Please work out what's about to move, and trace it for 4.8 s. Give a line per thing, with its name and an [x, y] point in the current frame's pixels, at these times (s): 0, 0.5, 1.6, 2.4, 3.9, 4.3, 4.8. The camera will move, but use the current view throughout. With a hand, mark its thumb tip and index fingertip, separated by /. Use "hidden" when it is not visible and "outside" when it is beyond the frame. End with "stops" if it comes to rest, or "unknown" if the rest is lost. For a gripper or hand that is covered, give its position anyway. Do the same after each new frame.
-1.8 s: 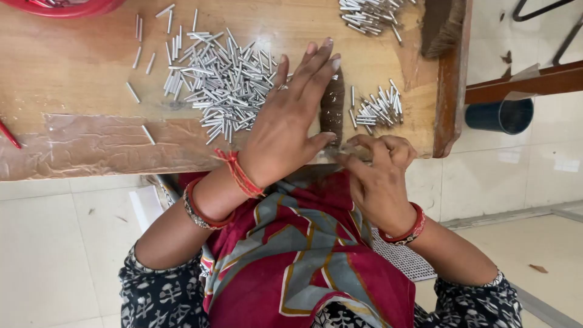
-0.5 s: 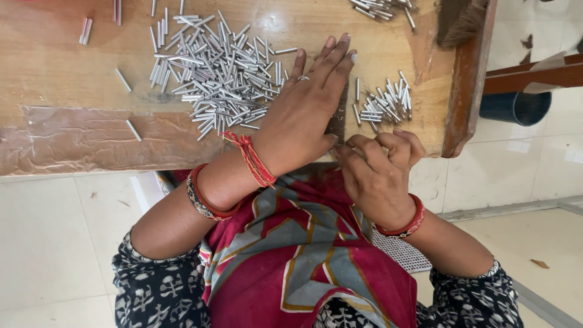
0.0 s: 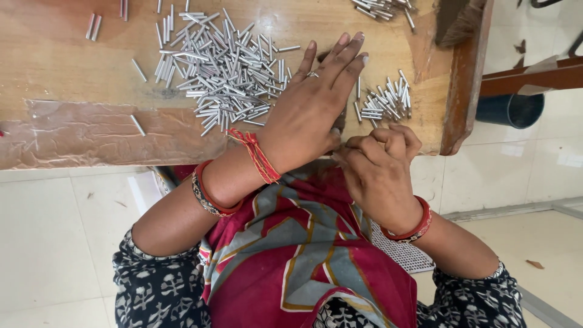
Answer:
small silver metal tube: hidden hidden hidden [341, 157] [343, 166] [345, 173] [350, 161]
left hand: [330, 129]/[361, 57] [323, 136]/[317, 102] [319, 176]/[329, 173] [332, 164]/[338, 148] [332, 167]/[330, 158] [333, 169]/[327, 160] [338, 161]/[338, 153]
right hand: [344, 161]/[341, 153] [346, 166]/[336, 151] [351, 181]/[339, 167] [359, 175]/[356, 167] [355, 177]/[347, 159] [356, 182]/[352, 166] [358, 169]/[355, 156]

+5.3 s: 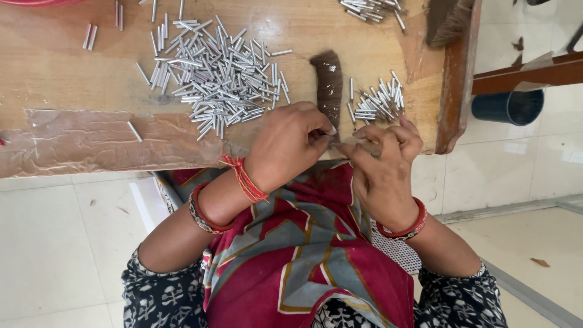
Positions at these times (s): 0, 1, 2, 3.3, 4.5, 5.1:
small silver metal tube: [351, 154] [363, 131] stops
left hand: [327, 137]/[326, 131] [329, 135]/[328, 118] [319, 170]/[318, 168] [292, 138]/[294, 118] [326, 163]/[322, 153] [330, 172]/[323, 162]
right hand: [362, 162]/[340, 148] [341, 158]/[337, 151] [336, 176]/[335, 165] [353, 176]/[346, 168] [350, 172]/[349, 162] [340, 188]/[350, 155]

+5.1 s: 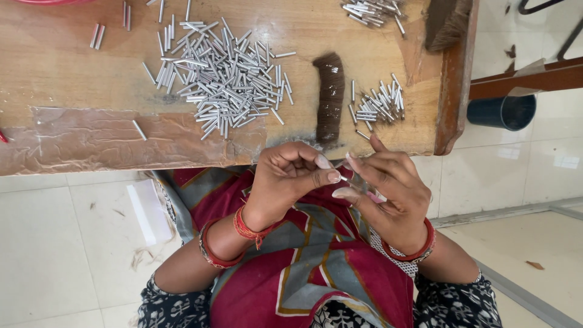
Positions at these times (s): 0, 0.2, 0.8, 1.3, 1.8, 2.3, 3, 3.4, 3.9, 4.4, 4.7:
small silver metal tube: [343, 178] [342, 178] [354, 146] hidden hidden hidden hidden hidden hidden hidden hidden
small silver metal tube: [278, 117] [278, 117] [278, 117] [278, 117] [278, 117] [278, 117] [278, 117] [278, 117] [278, 117] [317, 150] [345, 173]
left hand: [329, 176]/[322, 166] [328, 175]/[322, 160] [326, 146]/[326, 137] [327, 141]/[327, 133] [327, 142]/[326, 128] [329, 137]/[329, 120] [311, 151]/[306, 145] [320, 173]/[319, 164] [327, 179]/[330, 177] [281, 125]/[284, 115] [337, 176]/[347, 163]
right hand: [339, 192]/[350, 159] [351, 188]/[349, 172] [367, 151]/[363, 140] [361, 161]/[336, 146] [345, 159]/[340, 152] [348, 164]/[337, 155] [335, 165]/[334, 158] [341, 175]/[338, 172] [348, 179]/[340, 170] [355, 178]/[347, 170] [357, 182]/[356, 174]

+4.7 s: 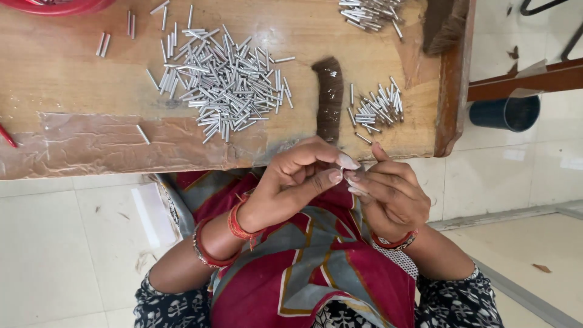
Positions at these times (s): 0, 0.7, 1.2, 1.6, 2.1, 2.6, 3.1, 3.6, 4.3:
small silver metal tube: [344, 173] [343, 185] [342, 173] [342, 176] [340, 182] [342, 172] hidden hidden hidden
left hand: [336, 177]/[346, 164] [332, 178]/[331, 172] [328, 169]/[325, 160] [329, 174]/[323, 164] [330, 177]/[326, 171] [330, 171]/[326, 168] [328, 141]/[326, 135] [328, 144]/[329, 130] [328, 137]/[328, 123]
right hand: [357, 183]/[356, 175] [348, 189]/[351, 182] [351, 175]/[348, 164] [344, 188]/[350, 160] [349, 189]/[346, 174] [348, 178]/[344, 167] [358, 163]/[339, 153] [344, 163]/[340, 155] [343, 164]/[340, 155]

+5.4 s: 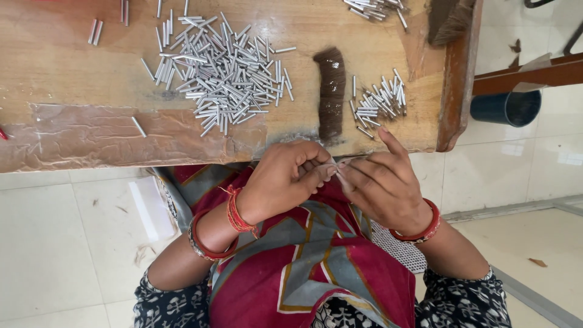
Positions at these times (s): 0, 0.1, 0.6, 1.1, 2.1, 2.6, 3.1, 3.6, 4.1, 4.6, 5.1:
left hand: [330, 171]/[326, 170] [334, 173]/[333, 173] [299, 151]/[296, 146] [301, 139]/[295, 125] [335, 172]/[331, 165] [337, 176]/[335, 170] [332, 171]/[327, 161] [329, 170]/[326, 159] [333, 177]/[329, 167] [332, 179]/[326, 172] [330, 136]/[328, 127]
right hand: [341, 176]/[341, 164] [342, 181]/[341, 160] [358, 174]/[350, 166] [355, 175]/[352, 167] [352, 181]/[356, 174] [355, 187]/[358, 179] [354, 178]/[350, 168] [353, 178]/[349, 164] [351, 185]/[347, 169] [354, 191]/[349, 175] [376, 148]/[361, 137]

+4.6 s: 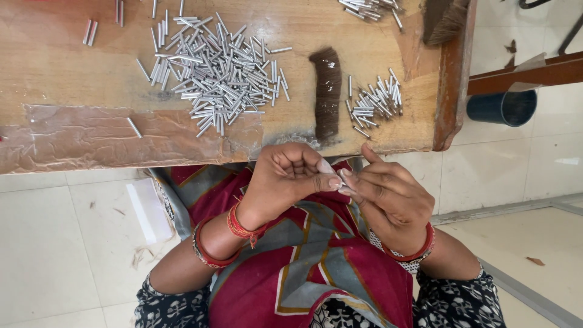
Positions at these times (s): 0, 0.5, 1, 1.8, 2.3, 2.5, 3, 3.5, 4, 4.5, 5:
small silver metal tube: [253, 112] [253, 112] [253, 112] [253, 112] [253, 112] [253, 112] [253, 112] [253, 112] [299, 146] [344, 181] [340, 172]
left hand: [330, 179]/[323, 172] [327, 136]/[326, 127] [327, 134]/[325, 125] [328, 133]/[328, 116] [307, 140]/[297, 131] [316, 163]/[310, 152] [329, 173]/[326, 172] [294, 154]/[300, 147] [287, 137]/[291, 124] [332, 172]/[331, 163] [328, 169]/[323, 159]
right hand: [351, 191]/[346, 174] [373, 147]/[359, 137] [360, 160]/[340, 149] [345, 163]/[335, 154] [341, 163]/[333, 151] [336, 168]/[333, 158] [337, 181]/[338, 161] [352, 174]/[343, 166] [353, 174]/[345, 167] [356, 184]/[357, 177] [349, 176]/[348, 168]

